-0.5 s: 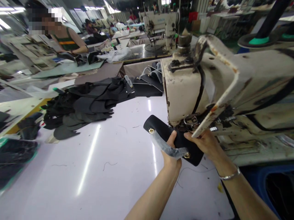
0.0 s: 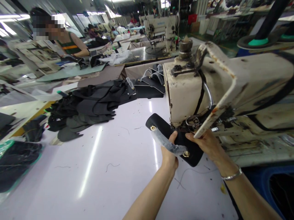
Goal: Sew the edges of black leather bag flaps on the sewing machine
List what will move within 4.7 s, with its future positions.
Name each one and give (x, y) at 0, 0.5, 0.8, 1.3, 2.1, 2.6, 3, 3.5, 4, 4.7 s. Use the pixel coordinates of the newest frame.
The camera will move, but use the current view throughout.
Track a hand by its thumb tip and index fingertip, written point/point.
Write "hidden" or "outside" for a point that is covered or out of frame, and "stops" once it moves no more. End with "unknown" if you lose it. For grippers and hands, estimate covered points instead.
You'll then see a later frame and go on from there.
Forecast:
black leather bag flap with wrapped handle: (175, 140) (173, 137) (171, 133) (170, 128) (167, 121) (164, 120) (160, 122) (156, 134) (158, 148) (157, 151)
pink-handled thread snips: hidden hidden hidden (191, 143) (190, 139) (187, 138) (184, 138) (187, 140) (191, 141) (191, 142)
left hand: (179, 132)/(177, 129) (179, 130)/(175, 126) (178, 127)/(173, 119) (175, 123)/(173, 116) (170, 114)/(168, 114) (167, 115)/(165, 115) (164, 116)/(163, 116) (160, 130)/(157, 131) (166, 150)/(173, 162) (174, 145)/(174, 131)
right hand: (186, 134)/(190, 141) (185, 137)/(188, 143) (183, 137)/(188, 144) (183, 143)/(190, 154) (178, 135)/(178, 144) unknown

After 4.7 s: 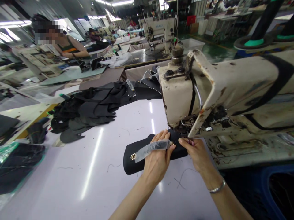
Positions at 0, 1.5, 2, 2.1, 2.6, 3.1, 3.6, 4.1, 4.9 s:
black leather bag flap with wrapped handle: (155, 152) (151, 143) (152, 143) (152, 142) (155, 139) (153, 139) (150, 143) (155, 161) (187, 168)
pink-handled thread snips: (189, 142) (188, 146) (189, 145) (188, 144) (190, 143) (187, 142) (183, 140) (184, 140) hidden
left hand: (172, 145)/(172, 132) (177, 134)/(177, 126) (177, 136)/(174, 132) (176, 136)/(174, 131) unknown
right hand: (178, 139)/(186, 149) (178, 142)/(178, 150) (178, 139)/(176, 147) (178, 138)/(175, 146) (177, 134)/(175, 144) (176, 131)/(172, 141) (174, 131)/(169, 138) (174, 133)/(172, 140) (178, 134)/(178, 137)

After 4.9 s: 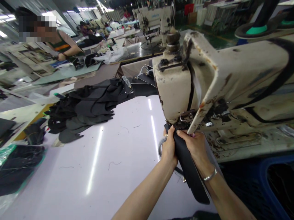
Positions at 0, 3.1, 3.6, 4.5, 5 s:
black leather bag flap with wrapped handle: (187, 164) (145, 119) stops
black leather bag flap with wrapped handle: hidden outside outside (159, 144) (162, 127)
pink-handled thread snips: hidden outside outside (190, 156) (187, 140)
right hand: (178, 130)/(178, 133) outside outside (175, 159)/(176, 162) (175, 138)/(175, 149)

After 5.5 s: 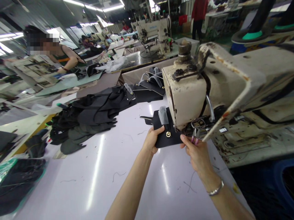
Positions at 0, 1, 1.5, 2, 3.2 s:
black leather bag flap with wrapped handle: (166, 128) (166, 127) (165, 124) (165, 128) (164, 155)
pink-handled thread snips: (194, 138) (193, 141) (192, 139) (188, 139) (194, 146)
left hand: (166, 128)/(165, 125) (171, 126)/(167, 121) (169, 125)/(165, 122) (166, 125)/(166, 126) (177, 152)/(178, 155)
right hand: (181, 135)/(182, 144) (178, 138)/(182, 149) (178, 133)/(179, 143) (177, 132)/(182, 144) (183, 141)/(185, 151)

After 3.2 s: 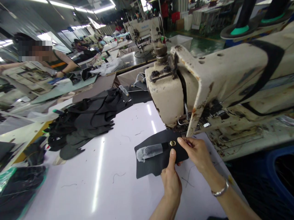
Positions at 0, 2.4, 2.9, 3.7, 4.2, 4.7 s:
black leather bag flap with wrapped handle: hidden (151, 124) (122, 58) (141, 88) stops
black leather bag flap with wrapped handle: (159, 153) (154, 152) (154, 152) (164, 147) stops
pink-handled thread snips: (189, 142) hidden hidden (199, 143) (201, 144) (201, 145)
left hand: (172, 149)/(174, 152) (155, 121)/(156, 123) (133, 79)/(132, 67) (181, 150)/(192, 158) (185, 148)/(186, 155) (182, 147)/(187, 154)

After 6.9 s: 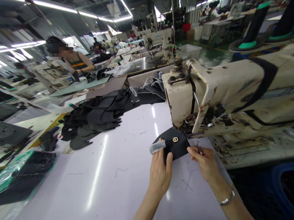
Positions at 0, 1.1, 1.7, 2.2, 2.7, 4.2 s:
black leather bag flap with wrapped handle: (170, 145) (160, 150) (164, 146) (162, 145) (162, 141) (157, 146)
pink-handled thread snips: (199, 150) (195, 149) (194, 145) (193, 143) (193, 140) (187, 139)
left hand: (170, 153)/(168, 142) (183, 133)/(180, 135) (182, 134)/(180, 130) (180, 136)/(181, 130) (179, 133)/(180, 131) (178, 131)/(179, 131)
right hand: (187, 148)/(193, 160) (185, 145)/(189, 156) (183, 141)/(188, 152) (182, 139)/(187, 151) (181, 135)/(185, 146) (176, 132)/(177, 142)

